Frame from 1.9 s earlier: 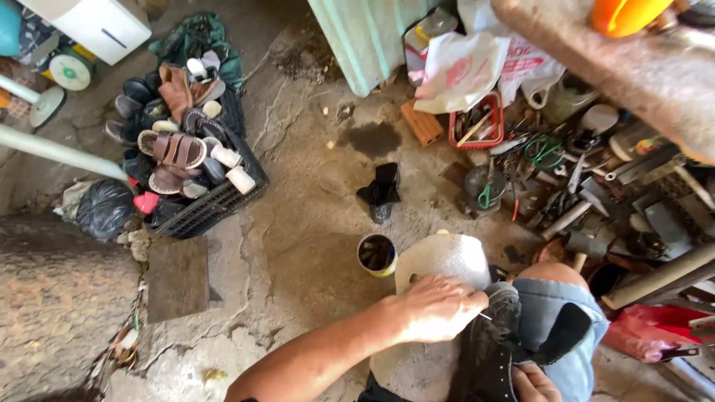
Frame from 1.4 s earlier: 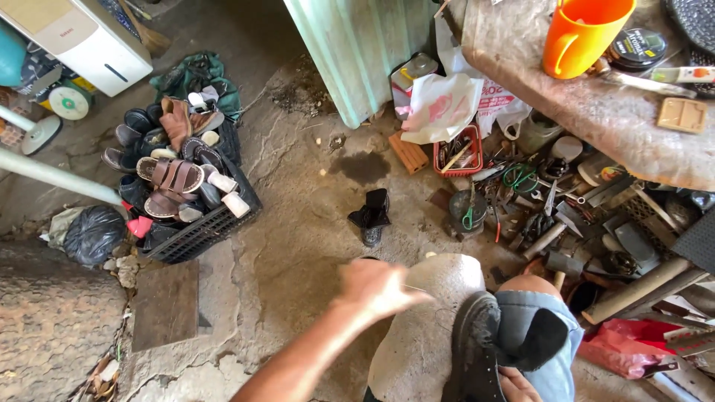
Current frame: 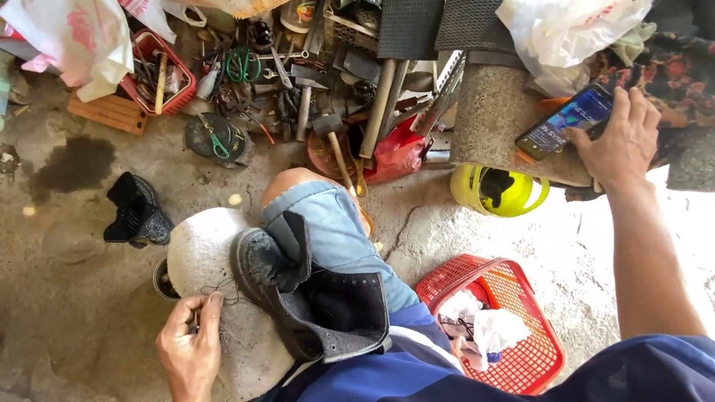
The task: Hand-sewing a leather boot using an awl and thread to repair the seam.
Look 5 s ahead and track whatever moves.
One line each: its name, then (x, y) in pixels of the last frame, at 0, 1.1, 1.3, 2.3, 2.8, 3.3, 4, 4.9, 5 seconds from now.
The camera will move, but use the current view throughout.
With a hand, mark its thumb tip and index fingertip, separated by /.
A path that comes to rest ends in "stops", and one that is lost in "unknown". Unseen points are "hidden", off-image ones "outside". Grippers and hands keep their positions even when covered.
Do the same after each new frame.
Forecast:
black leather boot: (307, 299) (307, 299) (307, 299) (293, 298) (290, 296) (294, 293) (294, 289) (306, 294) (305, 295)
sewing awl: (194, 324) (194, 318) (188, 331) (193, 345) (246, 332) (174, 359) (169, 325) (217, 316) (210, 323)
left hand: (216, 300)/(215, 307) (215, 299)/(215, 307) (210, 308)/(213, 309) (222, 324)/(222, 334) (253, 332)/(253, 354) (208, 326)/(199, 326) (183, 294)/(184, 285) (229, 301)/(230, 296) (233, 311)/(236, 309)
right hand: (565, 129)/(619, 88) (412, 221)/(408, 198) (361, 262)/(359, 256) (262, 283)/(263, 292) (253, 278)/(291, 293) (314, 296)/(315, 261) (320, 302)/(340, 306) (369, 293)/(377, 297) (386, 284)/(397, 290)

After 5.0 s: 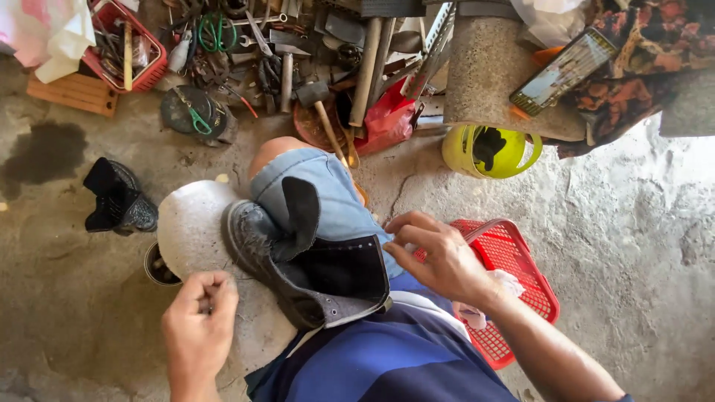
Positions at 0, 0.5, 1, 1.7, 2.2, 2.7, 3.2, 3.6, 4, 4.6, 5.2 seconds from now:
black leather boot: (304, 264) (304, 264) (286, 260) (275, 258) (282, 263) (279, 262) (238, 296) (244, 278) (249, 280) stops
sewing awl: (207, 301) (209, 302) (212, 303) (224, 293) (203, 299) (222, 308) hidden hidden hidden hidden hidden
left hand: (229, 288)/(232, 286) (165, 339)/(176, 356) (232, 276)/(206, 245) (229, 279)/(241, 260) (216, 276)/(224, 260) (231, 283)/(235, 268) (137, 320)/(153, 282) (153, 316)/(165, 298) (152, 317)/(169, 292) (153, 308)/(176, 285) (146, 303)/(165, 280)
right hand: (387, 247)/(397, 253) (393, 245)/(392, 237) (308, 266)/(315, 260) (326, 260)/(334, 275) (287, 277)/(290, 273) (268, 255)/(272, 257) (254, 334)/(240, 319) (250, 281)/(237, 299) (220, 292)/(209, 312) (227, 281)/(207, 300) (238, 290)/(242, 297)

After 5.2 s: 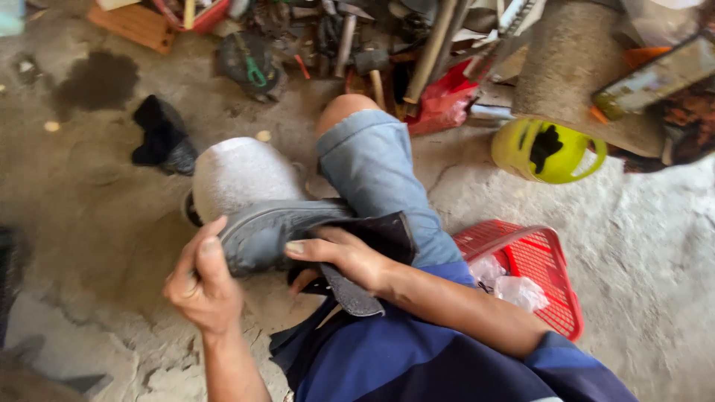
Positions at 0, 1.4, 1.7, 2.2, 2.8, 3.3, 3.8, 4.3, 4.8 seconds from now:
black leather boot: (304, 240) (337, 216) (335, 215) (334, 217) (333, 216) (321, 222) (337, 226) (345, 230) (342, 228)
sewing awl: hidden (269, 242) (272, 239) (271, 231) (288, 210) (279, 218) (270, 226) stops
left hand: (204, 245)/(220, 226) (270, 264)/(268, 236) (271, 259)/(274, 232) (273, 256)/(273, 223) (286, 241)/(290, 201) (274, 238)/(294, 201) (250, 250)/(269, 225) (257, 249)/(274, 218) (257, 242)/(271, 210)
right hand: (291, 249)/(288, 256) (334, 198)/(322, 207) (332, 199)/(321, 207) (331, 202)/(321, 211) (329, 203)/(321, 208) (330, 202)/(320, 213) (414, 196)/(343, 185) (434, 221)/(438, 198) (411, 247)/(392, 226)

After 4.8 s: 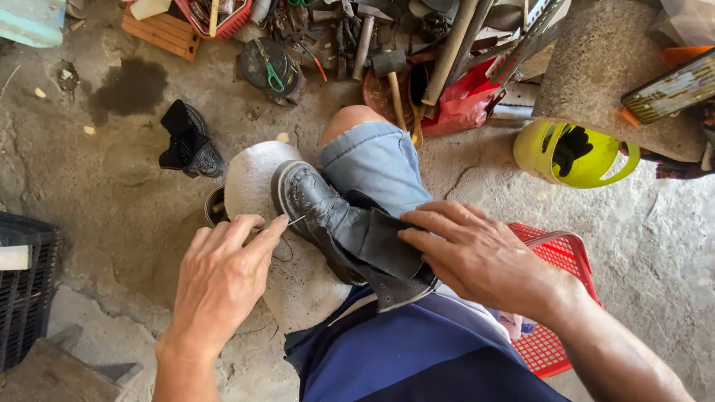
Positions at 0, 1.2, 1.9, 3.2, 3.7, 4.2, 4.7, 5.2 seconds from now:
black leather boot: (352, 234) (344, 230) (344, 230) (340, 230) stops
dark sewing thread: (283, 251) (283, 251) (283, 251) (283, 251) (392, 251) (327, 251) (279, 251) (279, 252)
left hand: (268, 247)/(282, 216) (267, 241)/(286, 220) (266, 245)/(283, 221) (269, 242)/(282, 218) (273, 238)/(285, 213) (272, 251)/(282, 224) (268, 240)/(275, 233) (275, 237)/(281, 223)
right hand: (419, 257)/(401, 235) (371, 239)/(342, 212) (343, 191)/(338, 179) (318, 195)/(319, 196) (405, 251)/(401, 254) (332, 227)/(329, 222) (325, 234)/(326, 245) (330, 242)/(335, 244)

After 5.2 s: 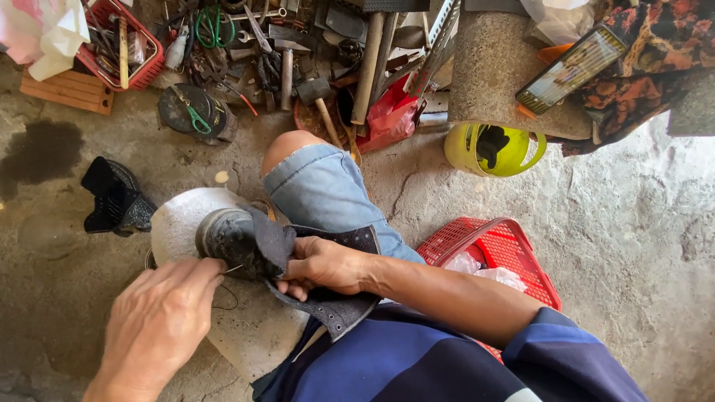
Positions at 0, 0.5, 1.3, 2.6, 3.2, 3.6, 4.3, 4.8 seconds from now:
black leather boot: (279, 259) (285, 251) (288, 247) (299, 253) (307, 252) (287, 256) (286, 253) (303, 246)
sewing awl: (226, 271) (214, 280) (229, 278) hidden (220, 364) (238, 287) (222, 347) (229, 279)
dark sewing thread: (227, 297) (230, 293) (236, 286) (236, 286) (236, 286) (236, 286) (236, 286) (335, 255)
left hand: (214, 284)/(219, 269) (242, 267)/(190, 299) (211, 312)/(213, 280) outside/(198, 371) (249, 347)/(254, 344) (241, 281)/(240, 273) (243, 324)/(244, 348) (231, 275)/(224, 266)
right hand: (276, 276)/(281, 277) (292, 257)/(281, 258) (246, 262)/(258, 261) (254, 282)/(263, 253) (358, 285)/(341, 264) (282, 301)/(279, 245) (252, 263)/(250, 199) (361, 275)/(376, 275)

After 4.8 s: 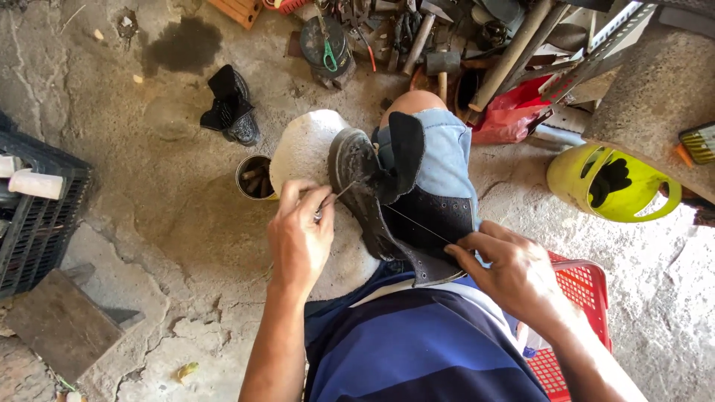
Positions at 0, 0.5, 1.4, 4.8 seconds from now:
black leather boot: (397, 203) (397, 203) (397, 203) (403, 183)
sewing awl: (328, 203) (198, 309) (337, 216) hidden
dark sewing thread: (419, 224) (430, 215) (403, 218) hidden
left hand: (332, 201)/(328, 190) (225, 298)/(243, 309) (341, 202)/(342, 200) unknown
right hand: (451, 250)/(464, 257) (463, 234)/(461, 217) (441, 232)/(444, 250) (393, 204)/(391, 207)

